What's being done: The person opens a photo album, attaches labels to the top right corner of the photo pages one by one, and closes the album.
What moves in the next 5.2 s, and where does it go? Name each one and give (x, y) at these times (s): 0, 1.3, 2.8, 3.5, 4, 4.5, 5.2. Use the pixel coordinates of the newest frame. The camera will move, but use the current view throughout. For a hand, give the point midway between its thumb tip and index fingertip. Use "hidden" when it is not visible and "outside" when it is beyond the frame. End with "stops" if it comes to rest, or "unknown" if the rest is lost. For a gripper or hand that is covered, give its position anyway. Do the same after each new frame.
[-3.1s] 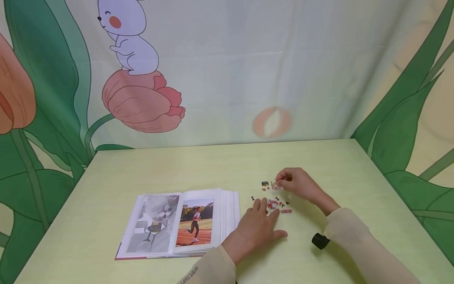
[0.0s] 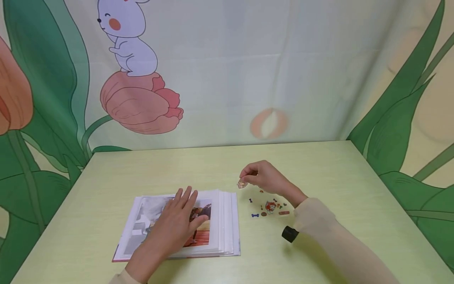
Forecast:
small round cartoon sticker: (242, 184) (209, 189) (174, 196) (172, 200) stops
left hand: (200, 197) (168, 199) (163, 207) (162, 210) unknown
right hand: (235, 176) (205, 181) (173, 185) (171, 188) (170, 189) stops

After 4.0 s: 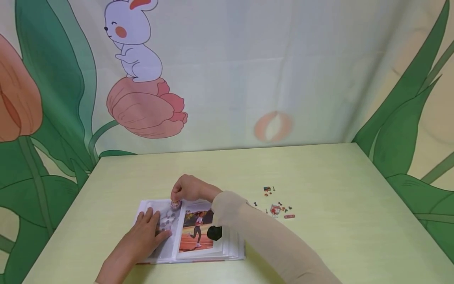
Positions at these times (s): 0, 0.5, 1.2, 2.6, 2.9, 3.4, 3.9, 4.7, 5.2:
right hand: (175, 192) (175, 193) (175, 195) (173, 213) (174, 210) (171, 215) (175, 209) (173, 212) (172, 211)

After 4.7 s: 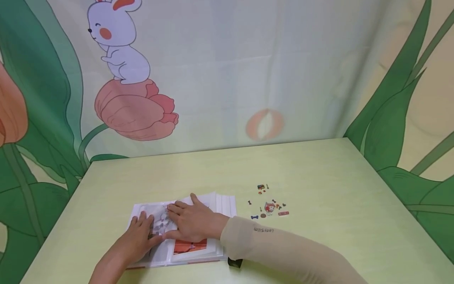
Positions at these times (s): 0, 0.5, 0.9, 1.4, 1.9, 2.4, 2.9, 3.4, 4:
left hand: (162, 217) (162, 216) (162, 217) (162, 217) (162, 218) (167, 213) (180, 205) (186, 200) (201, 199)
right hand: (167, 214) (166, 213) (171, 209) (167, 213) (175, 205) (193, 198) (212, 191) (232, 190) (251, 190)

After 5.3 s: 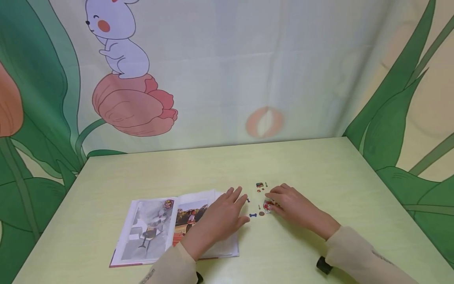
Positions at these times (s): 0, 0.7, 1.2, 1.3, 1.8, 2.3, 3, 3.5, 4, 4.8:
red and white cartoon sticker: (269, 206) hidden hidden hidden (268, 206) (268, 207) (272, 209) (274, 210) stops
left hand: (240, 200) (248, 202) (247, 203) (247, 204) (246, 205) (245, 206) (245, 207) (244, 207) (245, 207) (250, 207)
right hand: (259, 195) (256, 195) (257, 198) (257, 198) (257, 199) (259, 198) (263, 202) (266, 203) stops

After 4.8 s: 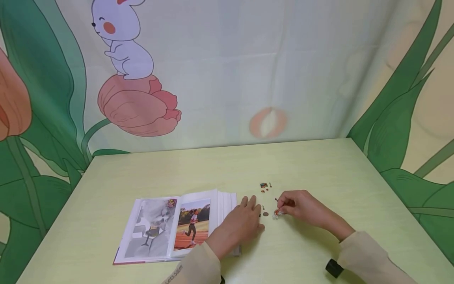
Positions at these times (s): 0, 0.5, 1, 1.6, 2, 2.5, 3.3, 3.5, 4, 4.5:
red and white cartoon sticker: (277, 214) (275, 208) (264, 201) (245, 197) (232, 196) (221, 195) (212, 198) stops
left hand: (252, 207) (240, 204) (213, 200) (203, 208) (203, 209) stops
right hand: (269, 203) (265, 198) (257, 193) (238, 189) (226, 186) (216, 185) (207, 187) stops

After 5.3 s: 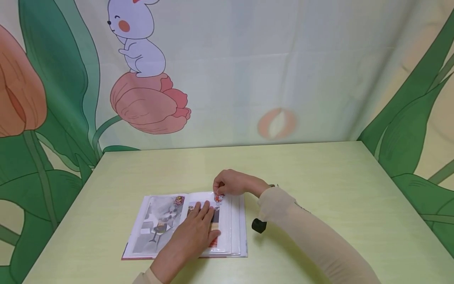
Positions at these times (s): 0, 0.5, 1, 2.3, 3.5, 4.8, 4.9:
right hand: (214, 188) (213, 188) (214, 188) (215, 203) (219, 198) stops

